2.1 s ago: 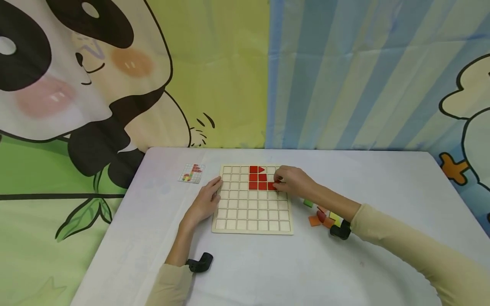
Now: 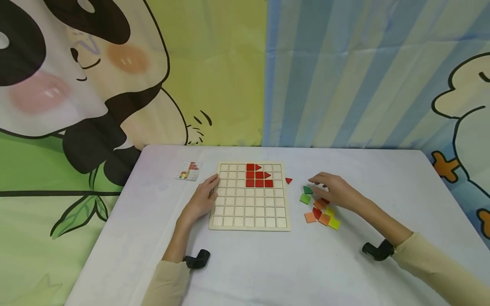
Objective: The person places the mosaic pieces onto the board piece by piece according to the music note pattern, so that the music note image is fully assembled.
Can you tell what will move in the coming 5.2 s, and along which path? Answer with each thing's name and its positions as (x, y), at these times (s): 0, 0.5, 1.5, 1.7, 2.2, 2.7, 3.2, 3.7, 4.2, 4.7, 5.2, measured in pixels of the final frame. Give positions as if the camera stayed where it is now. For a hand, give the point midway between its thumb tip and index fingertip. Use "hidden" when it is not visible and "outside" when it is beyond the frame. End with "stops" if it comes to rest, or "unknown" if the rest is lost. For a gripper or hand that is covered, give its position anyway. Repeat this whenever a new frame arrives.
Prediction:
small red triangle tile: (289, 180) (289, 180) (275, 182) stops
yellow square tile: (330, 212) (330, 212) (330, 212) (330, 212) (330, 212) (330, 212) (330, 212) (330, 212) (330, 211) (331, 205) (289, 202)
right hand: (309, 188) (285, 184) (272, 185) (272, 185) (275, 186) (300, 197) (322, 201) (331, 213) (330, 217) (332, 214) (289, 206)

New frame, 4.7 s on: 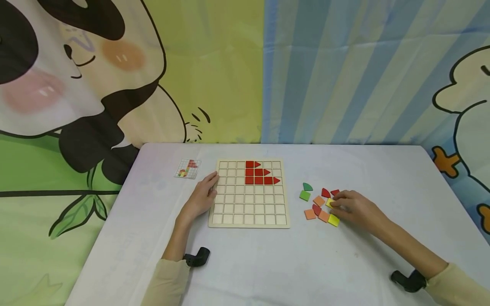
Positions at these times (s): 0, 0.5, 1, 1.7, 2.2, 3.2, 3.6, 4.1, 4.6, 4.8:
yellow square tile: (331, 202) (289, 200) (248, 189) stops
green square tile: (305, 196) (305, 196) (305, 196) (305, 196) (305, 196) (305, 196) (304, 197) (296, 198) (248, 198) (247, 199)
right hand: (331, 212) (289, 204) (248, 194) (251, 194) (290, 205) (309, 208) (306, 208) (297, 206) (248, 203) (248, 203)

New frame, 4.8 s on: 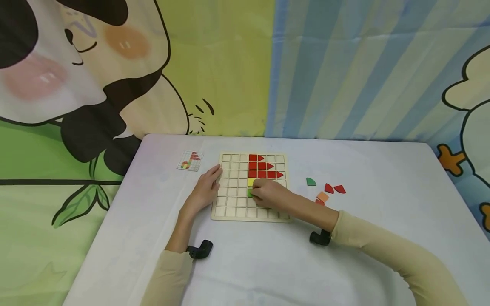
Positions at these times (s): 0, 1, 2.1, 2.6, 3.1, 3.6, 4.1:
right hand: (251, 198) (320, 197) (337, 224) (337, 225) (337, 225) (331, 220) (325, 216)

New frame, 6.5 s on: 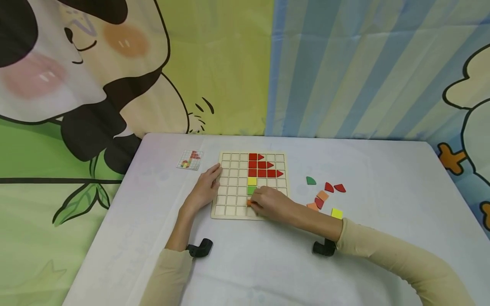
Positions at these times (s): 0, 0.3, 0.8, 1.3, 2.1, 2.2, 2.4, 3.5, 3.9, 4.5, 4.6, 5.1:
orange square tile: (312, 206) (312, 206) (312, 206) (312, 206) (312, 206) (312, 206) (312, 206) (313, 207) (312, 208) (305, 204) (293, 196) (260, 183)
right hand: (251, 207) (252, 206) (253, 207) (253, 204) (284, 195) (295, 195) (317, 199) (317, 216) (313, 212) (302, 208) (290, 201) (258, 186)

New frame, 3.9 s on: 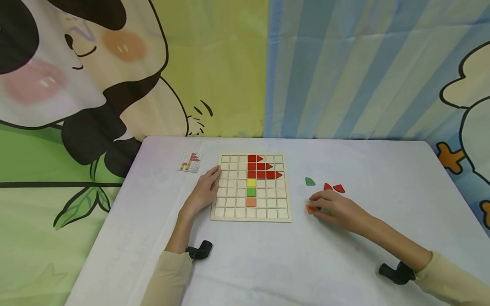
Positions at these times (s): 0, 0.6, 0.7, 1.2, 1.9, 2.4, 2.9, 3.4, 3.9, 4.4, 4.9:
orange square tile: (311, 208) (303, 204) (292, 197) (259, 185) (254, 186) (256, 186) (255, 186) (235, 200) (228, 201) stops
right hand: (312, 213) (301, 209) (289, 202) (257, 187) (252, 188) (253, 190) (252, 190) (234, 202) (229, 207) (238, 206) (265, 199)

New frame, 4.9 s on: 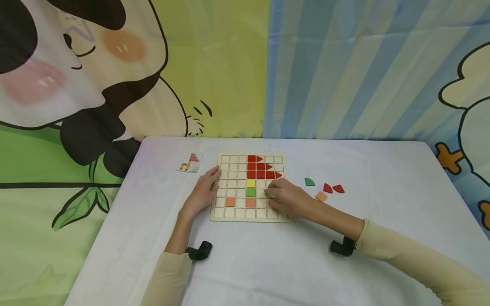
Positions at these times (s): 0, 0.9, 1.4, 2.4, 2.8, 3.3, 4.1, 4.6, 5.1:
right hand: (265, 200) (283, 201) (315, 201) (325, 201) (329, 193) (327, 192) (325, 194) (322, 193) (321, 192)

